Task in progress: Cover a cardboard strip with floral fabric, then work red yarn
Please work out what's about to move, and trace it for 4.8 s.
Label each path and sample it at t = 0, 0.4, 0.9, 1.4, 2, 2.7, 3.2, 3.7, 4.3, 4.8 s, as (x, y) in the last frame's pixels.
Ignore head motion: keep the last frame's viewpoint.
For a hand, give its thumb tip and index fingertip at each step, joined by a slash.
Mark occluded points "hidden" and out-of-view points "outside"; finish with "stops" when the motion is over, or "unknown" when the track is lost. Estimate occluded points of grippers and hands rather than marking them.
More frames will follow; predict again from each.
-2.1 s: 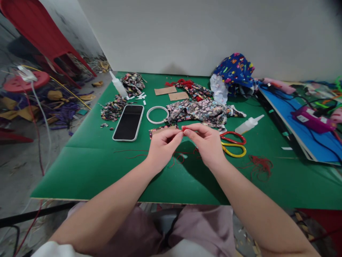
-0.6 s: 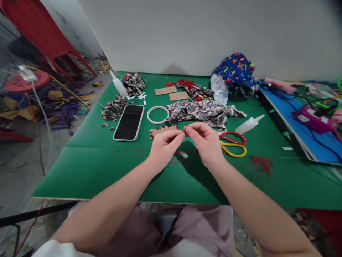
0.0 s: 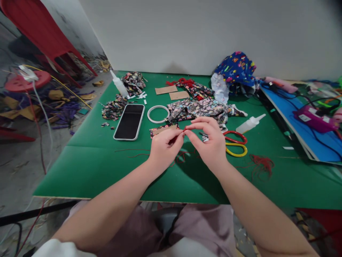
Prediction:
right hand: (188, 131)/(187, 130) (189, 130)/(188, 130) (191, 129)/(190, 131) (191, 125)/(183, 126) (188, 129)/(183, 128) (185, 133)/(186, 129) (191, 127)/(189, 127) stops

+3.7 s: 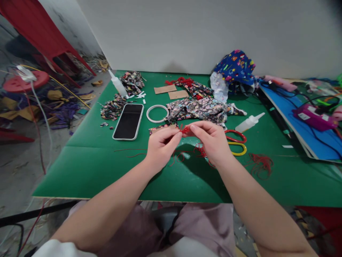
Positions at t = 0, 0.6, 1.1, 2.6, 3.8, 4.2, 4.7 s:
right hand: (191, 127)/(187, 127) (190, 128)/(187, 129) (189, 127)/(187, 129) (190, 128)/(185, 128) (188, 130)/(182, 125) (183, 134)/(183, 130) (184, 134)/(184, 131)

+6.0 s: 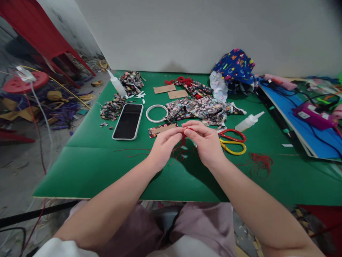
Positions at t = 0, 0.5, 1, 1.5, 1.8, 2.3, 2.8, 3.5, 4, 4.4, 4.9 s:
small red yarn piece: (184, 136) (181, 133) (186, 131) (182, 133) (182, 132) (184, 129) (185, 130) stops
left hand: (182, 133)/(189, 132) (182, 130)/(190, 127) (185, 133)/(185, 119) (186, 133)/(179, 121) (183, 131)/(188, 129) (181, 130)/(181, 131) (182, 134)/(185, 134) stops
right hand: (184, 131)/(183, 130) (184, 132)/(182, 130) (189, 127)/(188, 125) (182, 135)/(181, 132) (184, 133)/(183, 130) (204, 118)/(199, 124) (192, 131)/(189, 133) stops

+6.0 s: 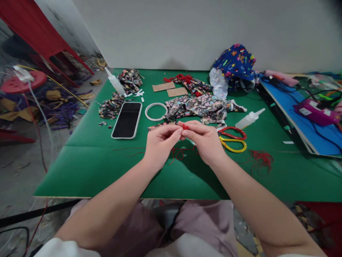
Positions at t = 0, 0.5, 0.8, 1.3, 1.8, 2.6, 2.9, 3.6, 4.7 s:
right hand: (182, 132)/(182, 125) (184, 131)/(184, 125) (185, 128)/(183, 124) (186, 128)/(184, 128) (187, 128)/(186, 129) (188, 126)/(185, 127) (188, 128)/(184, 127) (188, 129)/(184, 129) (179, 136)/(177, 125)

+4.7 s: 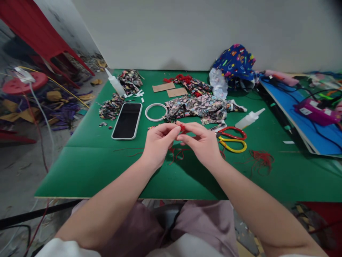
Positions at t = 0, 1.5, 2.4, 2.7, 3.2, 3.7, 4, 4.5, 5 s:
small red yarn piece: (182, 128) (183, 128) (182, 130) (183, 130) (184, 131) (185, 131) (187, 132) (189, 134) (189, 135)
left hand: (180, 128)/(181, 130) (181, 127)/(181, 129) (185, 131)/(187, 132) (186, 132)/(187, 132) (187, 132)/(187, 134) (186, 132)/(187, 133) (185, 132)/(184, 135) (187, 136)/(186, 139) (187, 136)/(184, 141)
right hand: (179, 136)/(177, 125) (187, 127)/(185, 128) (183, 131)/(185, 128) (184, 131)/(188, 130) (184, 131)/(190, 132) (186, 131)/(190, 131) (197, 120)/(189, 120) (192, 129)/(185, 128) (192, 131)/(187, 132)

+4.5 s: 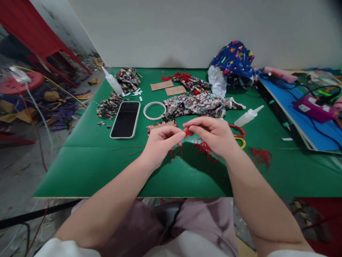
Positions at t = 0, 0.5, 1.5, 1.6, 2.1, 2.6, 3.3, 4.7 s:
small red yarn piece: (188, 132) (188, 133) (187, 132) (187, 132) (176, 125) (179, 124) stops
left hand: (186, 134)/(184, 138) (186, 134)/(183, 139) (186, 133)/(185, 136) (186, 133)/(185, 136) (178, 124)/(177, 130) (180, 124)/(180, 129) (182, 127)/(183, 130) (179, 126)/(181, 127)
right hand: (191, 128)/(184, 126) (190, 129)/(185, 130) (194, 125)/(192, 126) (198, 121)/(196, 122) (233, 102)/(229, 106) (181, 136)/(179, 136) (185, 130)/(182, 129) (181, 130)/(181, 126)

